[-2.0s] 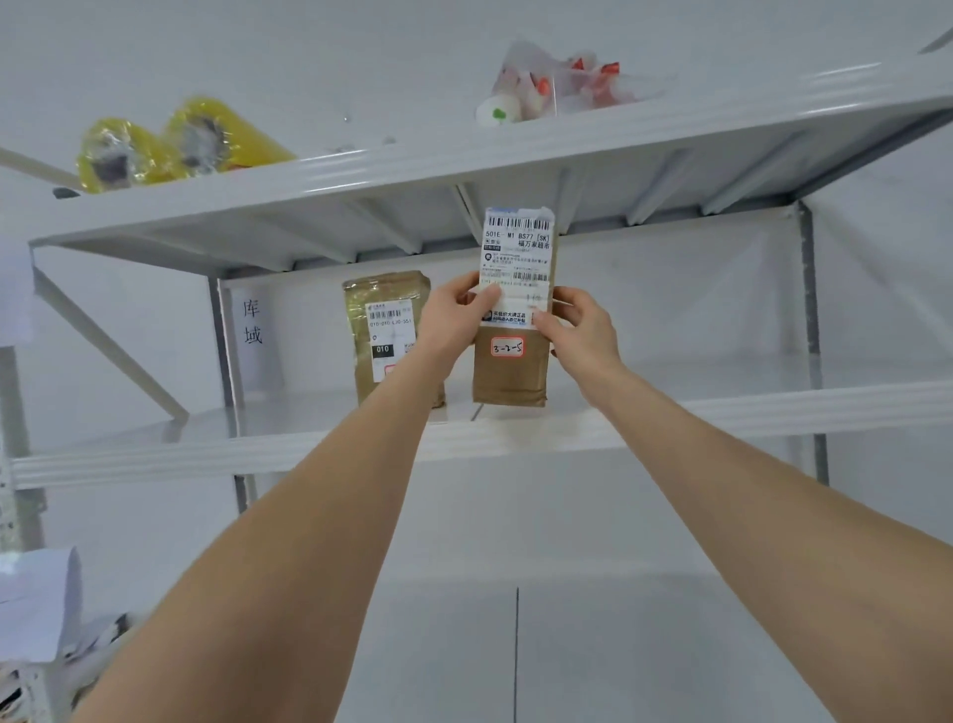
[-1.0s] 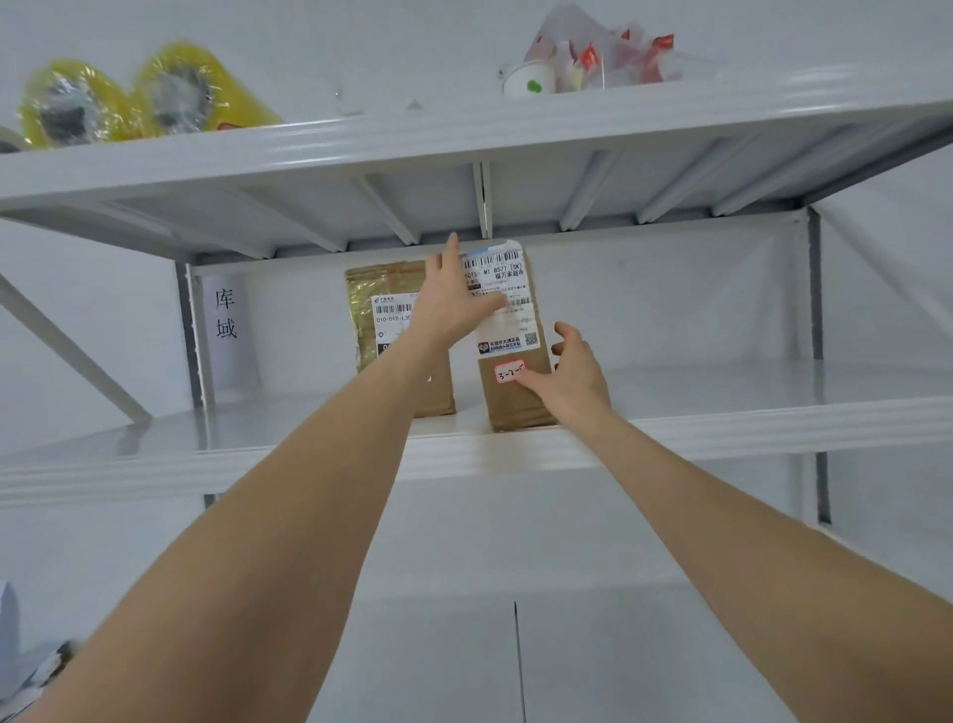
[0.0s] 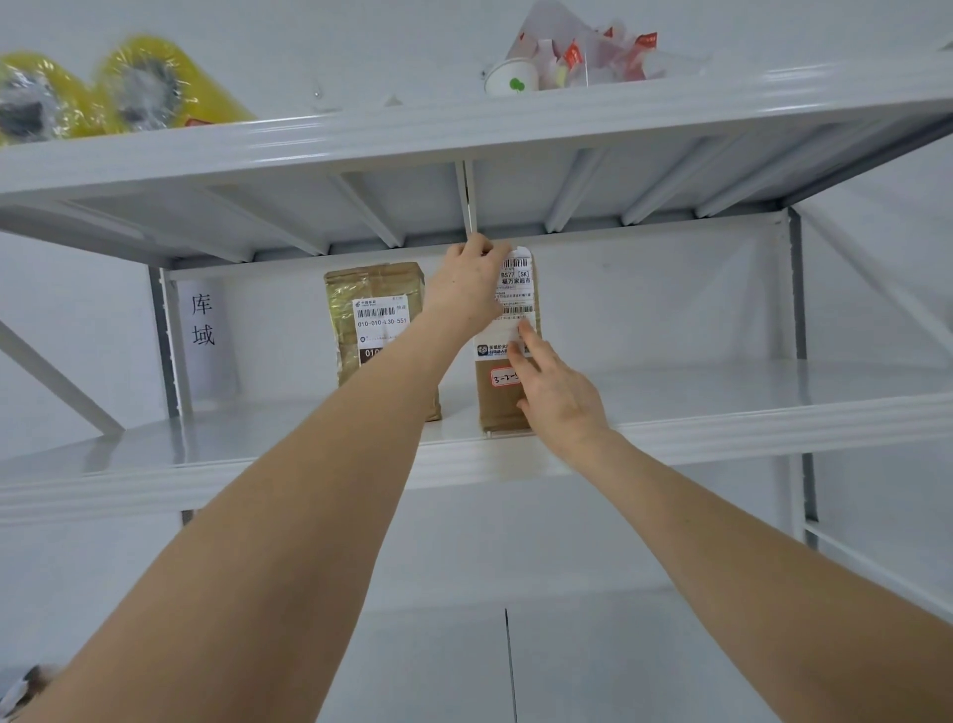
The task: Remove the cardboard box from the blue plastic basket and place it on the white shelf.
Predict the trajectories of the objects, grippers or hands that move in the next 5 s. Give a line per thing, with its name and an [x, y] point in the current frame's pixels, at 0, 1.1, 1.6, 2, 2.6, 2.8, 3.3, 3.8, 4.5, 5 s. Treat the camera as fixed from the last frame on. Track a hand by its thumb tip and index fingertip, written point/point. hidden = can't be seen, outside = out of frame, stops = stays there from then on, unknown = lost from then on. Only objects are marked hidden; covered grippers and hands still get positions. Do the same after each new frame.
narrow cardboard box with long white label: [506, 343] [503, 339] [498, 339] [498, 339] [481, 339] [491, 340] [485, 353] stops
left hand: [495, 299]/[506, 236] [489, 301]/[503, 257] [480, 291]/[492, 255] [474, 290]/[486, 253] [473, 306]/[488, 269] [469, 318]/[485, 282] [527, 371]/[544, 343] [713, 551]/[729, 521] outside outside
right hand: [533, 395]/[514, 334] [522, 384]/[506, 347] [522, 383]/[502, 351] [528, 387]/[503, 353] [531, 394]/[510, 356] [530, 397]/[513, 358] [574, 409]/[569, 363] [781, 583]/[769, 540] outside outside

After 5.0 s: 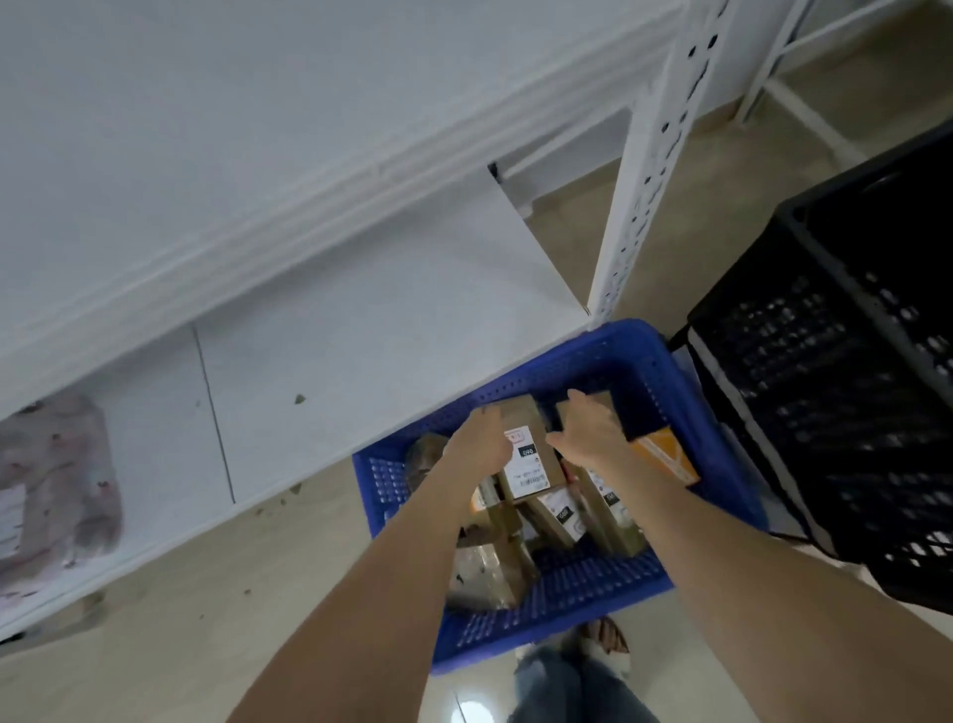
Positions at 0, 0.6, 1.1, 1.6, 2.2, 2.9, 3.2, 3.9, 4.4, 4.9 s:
flat cardboard box with 060 label: [524, 450] [520, 450] [515, 452] [492, 405] outside hidden hidden hidden outside outside
left hand: [503, 437]/[500, 420] [520, 461]/[518, 456] [493, 446]/[488, 451] [427, 426]/[424, 430] unknown
right hand: [547, 431]/[564, 395] [516, 442]/[541, 437] [528, 429]/[543, 435] [523, 414]/[538, 413] [133, 493]/[311, 270] unknown

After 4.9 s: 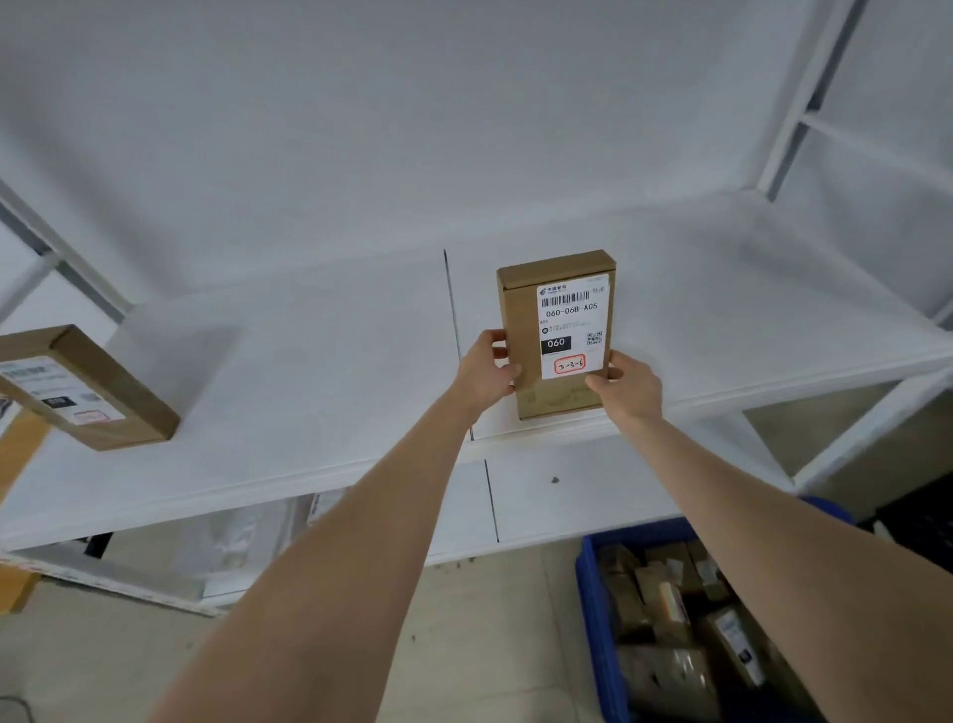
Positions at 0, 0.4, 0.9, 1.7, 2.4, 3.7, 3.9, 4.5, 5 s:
flat cardboard box with 060 label: [557, 335] [597, 337] [595, 344] [609, 346] [587, 321] [559, 293] [559, 292] stops
left hand: [515, 369]/[508, 339] [568, 374]/[557, 340] [598, 353]/[549, 305] [588, 327]/[604, 281] [560, 296]/[568, 257] [548, 296]/[544, 232] [553, 298]/[547, 234] [552, 296]/[547, 226] [550, 296]/[558, 239]
right hand: [591, 378]/[587, 359] [646, 375]/[641, 356] [647, 379]/[646, 361] [671, 337]/[655, 281] [633, 312]/[620, 257] [598, 290]/[589, 230] [598, 297]/[591, 232] [606, 296]/[592, 224] [613, 302]/[602, 235]

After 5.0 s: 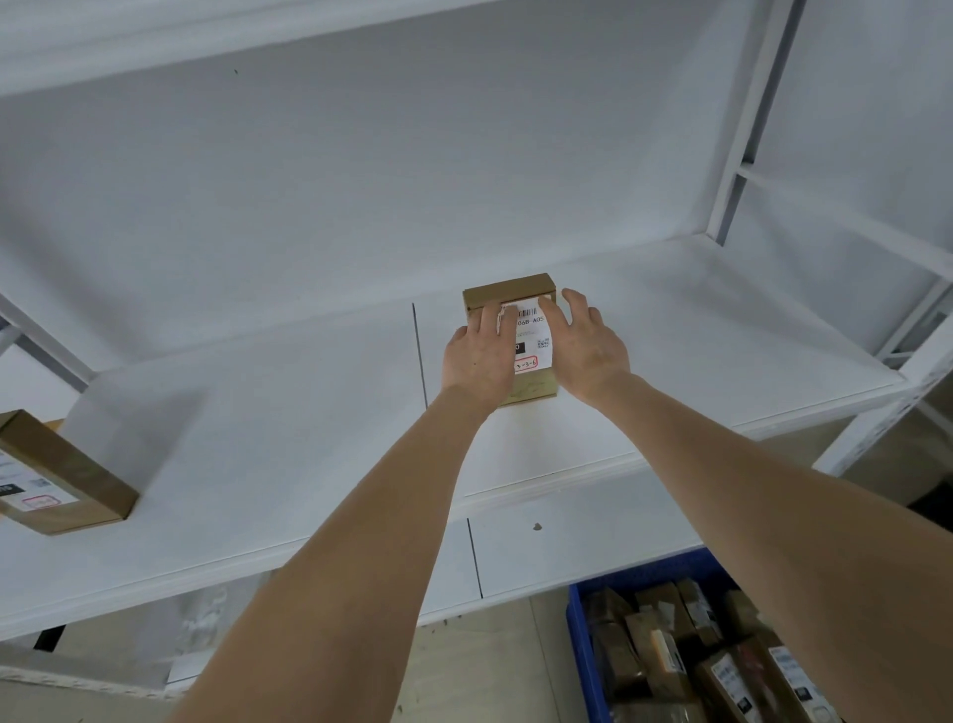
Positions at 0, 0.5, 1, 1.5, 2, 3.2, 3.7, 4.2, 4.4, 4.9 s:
tall taped cardboard box with 060 label: [785, 681] [785, 681] [785, 681] [785, 681] [795, 706] [861, 522] [865, 435] [765, 410] [726, 396] [779, 256]
left hand: [502, 356]/[506, 302] [627, 439]/[643, 401] [810, 578]/[796, 559] [798, 667]/[777, 652] [765, 662]/[756, 668] [902, 516]/[842, 474] [893, 419]/[833, 384] [762, 376]/[723, 361] [724, 373]/[672, 344] [803, 209]/[675, 198]
right hand: [564, 359]/[548, 295] [689, 443]/[681, 420] [869, 581]/[855, 539] [815, 698]/[825, 663] [761, 682]/[797, 657] [892, 481]/[886, 483] [921, 422]/[874, 432] [812, 400]/[783, 397] [771, 390]/[751, 372] [811, 250]/[818, 199]

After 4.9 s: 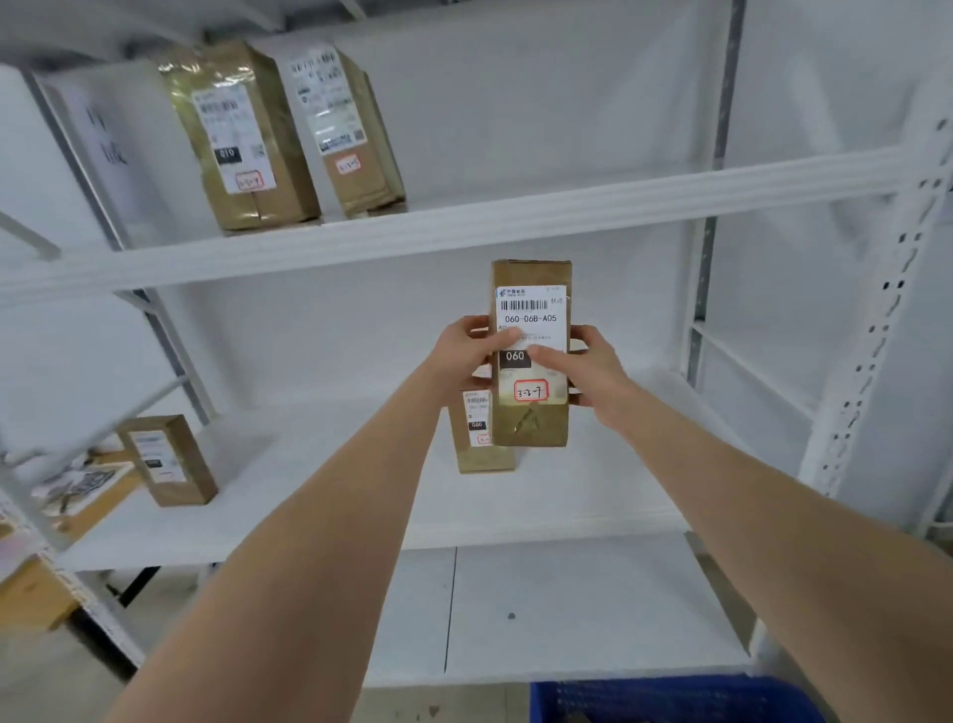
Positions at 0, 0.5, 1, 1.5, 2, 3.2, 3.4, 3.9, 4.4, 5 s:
tall taped cardboard box with 060 label: [530, 353] [530, 206] [492, 56] [494, 66] [515, 90] [516, 93] [514, 97] [511, 105] stops
left hand: [521, 332]/[496, 325] [506, 177]/[485, 160] [453, 24]/[439, 2] [463, 44]/[455, 31] [495, 68]/[467, 61] [495, 82]/outside [493, 85]/outside [490, 94]/outside [490, 94]/outside [489, 91]/outside
right hand: [528, 349]/[556, 331] [528, 201]/[566, 175] [493, 51]/[530, 22] [500, 57]/[520, 38] [519, 77]/[541, 58] [529, 133]/[526, 67] [539, 129]/[522, 69] [539, 134]/[518, 85] [536, 133]/[517, 91] [534, 135]/[518, 93]

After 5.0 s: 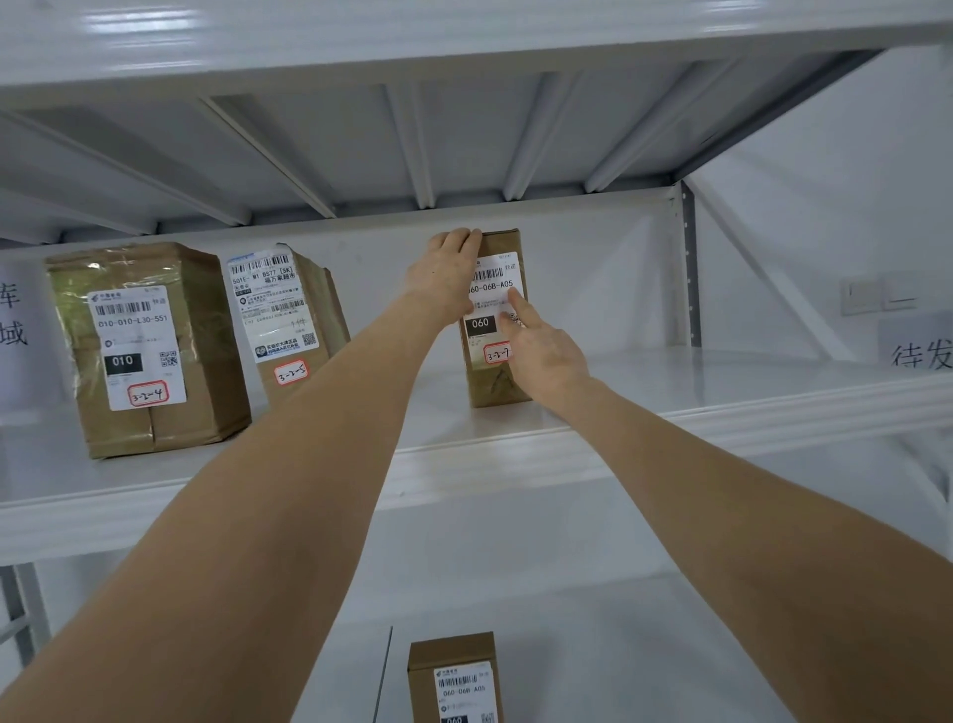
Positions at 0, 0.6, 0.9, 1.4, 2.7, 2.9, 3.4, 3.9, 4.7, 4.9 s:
left hand: [471, 304]/[471, 221] [469, 280]/[471, 219] [465, 301]/[463, 251] [487, 502]/[505, 467] outside outside outside outside outside outside
right hand: [525, 351]/[504, 306] [522, 352]/[507, 316] [517, 348]/[510, 303] [554, 521]/[548, 470] outside outside outside outside outside outside

